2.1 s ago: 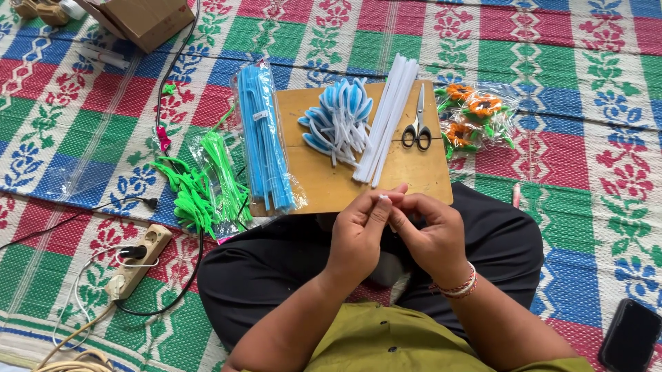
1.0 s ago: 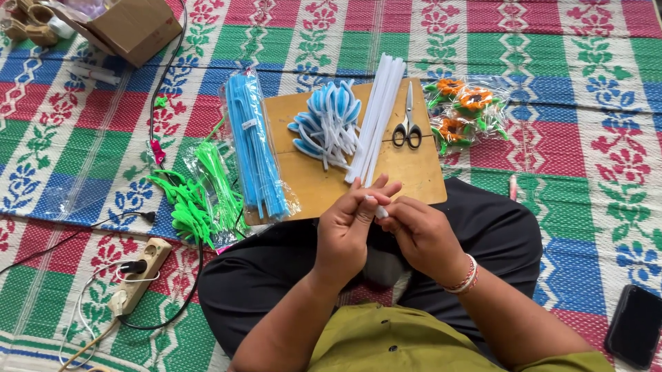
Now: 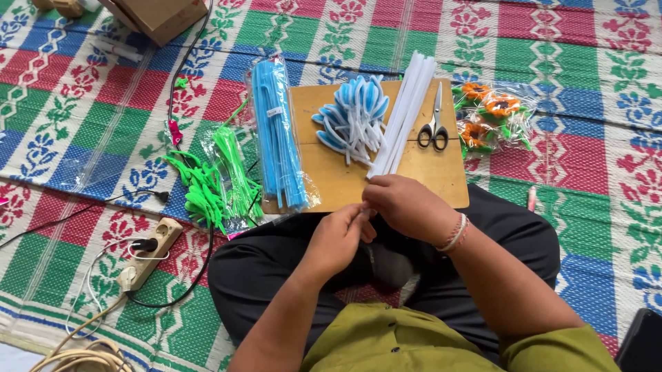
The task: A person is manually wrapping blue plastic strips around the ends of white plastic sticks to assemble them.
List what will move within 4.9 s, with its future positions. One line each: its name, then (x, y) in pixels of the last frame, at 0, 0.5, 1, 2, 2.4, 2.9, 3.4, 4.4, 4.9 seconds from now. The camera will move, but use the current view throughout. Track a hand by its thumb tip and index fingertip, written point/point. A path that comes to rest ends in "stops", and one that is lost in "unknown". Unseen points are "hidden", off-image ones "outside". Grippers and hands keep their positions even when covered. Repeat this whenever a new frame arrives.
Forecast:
folded white pipe cleaner: (366, 212) (355, 196) (372, 214) (369, 195) (374, 202) (404, 213) (403, 190) (403, 144) (401, 146)
left hand: (366, 215)/(377, 223) (360, 202)/(361, 211) (373, 216)/(372, 218) (365, 212)/(371, 205) (379, 204)/(381, 202) (400, 235)/(412, 245) (395, 224)/(396, 230) (367, 202)/(370, 192) (302, 169)/(269, 140)
right hand: (367, 197)/(371, 204) (358, 199)/(356, 198) (375, 208)/(375, 205) (401, 203)/(396, 199) (399, 204)/(397, 195) (413, 185)/(414, 171) (425, 147)/(426, 141) (419, 124)/(421, 115) (414, 130)/(422, 118)

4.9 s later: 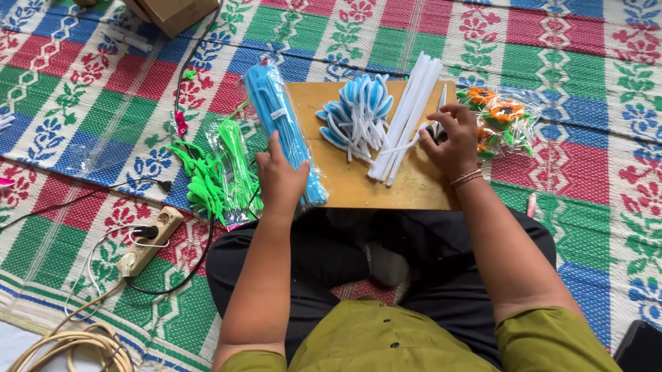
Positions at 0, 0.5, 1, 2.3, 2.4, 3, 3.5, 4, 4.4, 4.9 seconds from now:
clear bag of blue pipe cleaners: (282, 134) (310, 139) (346, 165) (296, 137) (296, 135) (294, 136) (287, 140) (290, 139) (287, 136) (285, 135)
loose bunch of blue pipe cleaners: hidden hidden hidden (441, 172) (449, 175) (447, 115) (347, 92) (317, 131) (316, 137) (316, 139)
left hand: (307, 165)/(275, 134) (317, 154)/(293, 121) (406, 206)/(358, 136) (311, 166)/(322, 159) (310, 167)/(319, 161) (292, 177)/(318, 156) (281, 200)/(308, 171) (268, 172)/(300, 154) (318, 170)/(319, 153) (323, 174)/(326, 160)
right hand: (420, 130)/(429, 118) (397, 170)/(398, 154) (437, 177)/(438, 163) (540, 172)/(538, 165) (550, 172)/(548, 164) (531, 168)/(537, 158) (370, 176)/(362, 170) (344, 208)/(334, 198) (340, 187)/(333, 175) (328, 161)/(330, 158)

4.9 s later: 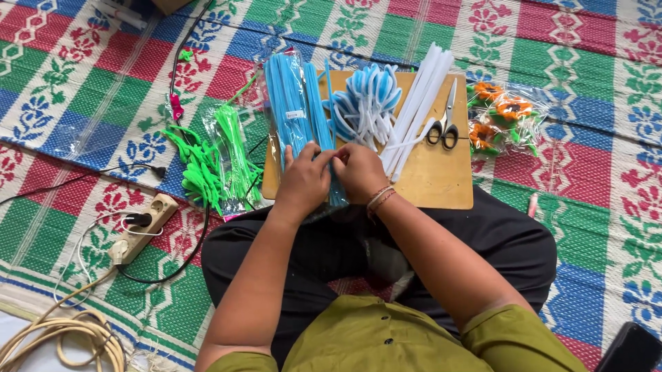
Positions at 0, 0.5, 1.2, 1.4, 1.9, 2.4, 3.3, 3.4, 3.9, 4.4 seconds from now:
folded white pipe cleaner: (414, 141) (414, 141) (414, 141) (414, 141) (414, 141) (414, 141) (427, 120) (409, 129) (394, 180) (380, 157)
single blue pipe cleaner: hidden hidden (379, 152) (369, 183) (358, 225) (422, 192) (462, 227) (478, 222) (428, 204) (395, 243)
left hand: (328, 167)/(332, 153) (326, 170)/(331, 154) (332, 162)/(330, 143) (336, 146)/(326, 121) (274, 142)/(292, 134) (353, 166)/(354, 157) (410, 126)/(412, 128) (395, 146)/(400, 131) (395, 148)/(410, 158) (395, 165)/(399, 153)
right hand: (333, 153)/(335, 150) (333, 141)/(343, 142) (376, 139)/(377, 139) (366, 177)/(362, 168) (380, 241)/(374, 248) (491, 180)/(468, 184) (507, 195)/(483, 202) (524, 189)/(497, 193) (453, 249)/(448, 241) (433, 228)/(428, 224)

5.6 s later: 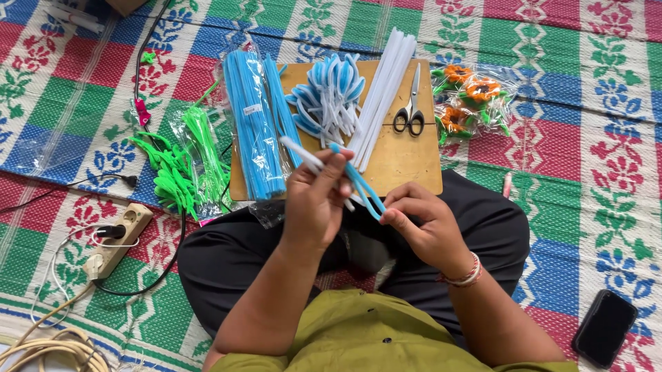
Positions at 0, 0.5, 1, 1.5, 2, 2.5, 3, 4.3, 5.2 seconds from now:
folded white pipe cleaner: (310, 160) (311, 170) (304, 165) (315, 160) (342, 171) (378, 187) (360, 181) (364, 184) (350, 184)
single blue pipe cleaner: (360, 184) (363, 192) (358, 191) (352, 204) (377, 199) (394, 207) (386, 198) (388, 202) (383, 194)
left hand: (337, 155)/(344, 151) (339, 164)/(346, 165) (336, 160)/(344, 160) (342, 160)/(344, 160) (372, 165)/(373, 162) (385, 190)/(389, 190) (387, 183)/(391, 182) (387, 187)/(396, 181) (376, 173)/(391, 175)
right hand: (386, 211)/(382, 222) (393, 222)/(396, 222) (386, 226)/(382, 218) (376, 233)/(357, 236) (382, 219)/(384, 222) (391, 200)/(395, 195) (381, 211)/(382, 206) (391, 196)/(392, 198) (384, 200)/(386, 199)

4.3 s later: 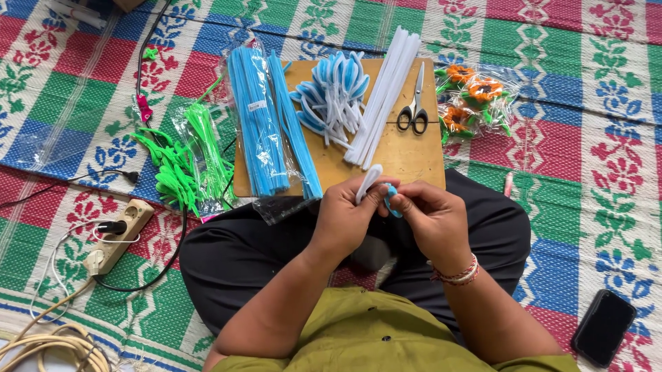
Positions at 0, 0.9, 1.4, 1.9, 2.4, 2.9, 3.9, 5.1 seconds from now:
folded white pipe cleaner: (367, 183) (354, 183) (342, 185) (369, 213) (351, 190) (341, 192) (390, 197) (394, 185)
single blue pipe cleaner: (391, 200) (387, 192) (387, 203) (389, 203) (391, 203) (390, 189) (395, 203) (356, 188)
left hand: (390, 186)/(399, 180) (380, 171)/(394, 174) (370, 180)/(379, 190) (397, 203)/(407, 217) (388, 188)/(401, 190) (371, 181)/(380, 177) (381, 207)/(384, 220) (351, 198)/(352, 196)
right hand: (394, 195)/(395, 197) (387, 199)/(389, 198) (381, 210)/(383, 205) (389, 213)/(386, 213) (390, 210)/(395, 214) (410, 197)/(409, 190) (408, 196)/(410, 190) (421, 184)/(416, 189)

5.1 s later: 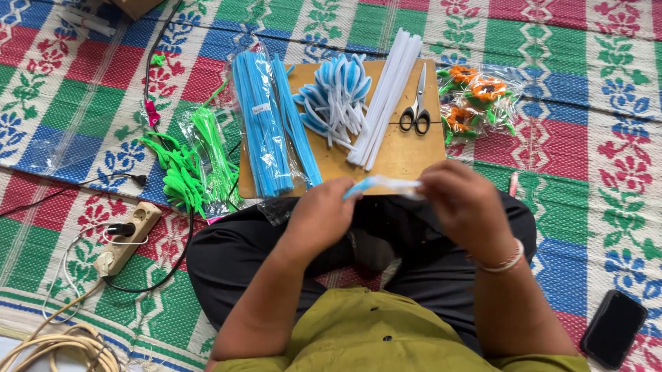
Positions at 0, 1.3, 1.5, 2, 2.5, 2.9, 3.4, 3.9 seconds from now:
folded white pipe cleaner: (395, 185) (425, 190) (422, 197) (422, 199) (418, 204) (424, 215) (433, 192) (422, 208)
single blue pipe cleaner: (358, 189) (401, 208) (402, 198) (403, 212) (399, 208) (400, 215) (390, 197) (381, 181)
left hand: (353, 198)/(354, 196) (391, 211)/(407, 207) (402, 222)/(407, 204) (399, 222)/(399, 213) (398, 222)/(392, 214) (397, 225)/(396, 214) (393, 209)/(396, 194) (374, 187)/(392, 187)
right hand: (422, 184)/(417, 189) (413, 199)/(412, 195) (410, 197)/(413, 194) (409, 202)/(417, 203) (400, 208)/(404, 209) (402, 207)/(404, 209) (418, 189)/(425, 174) (406, 197)/(406, 197)

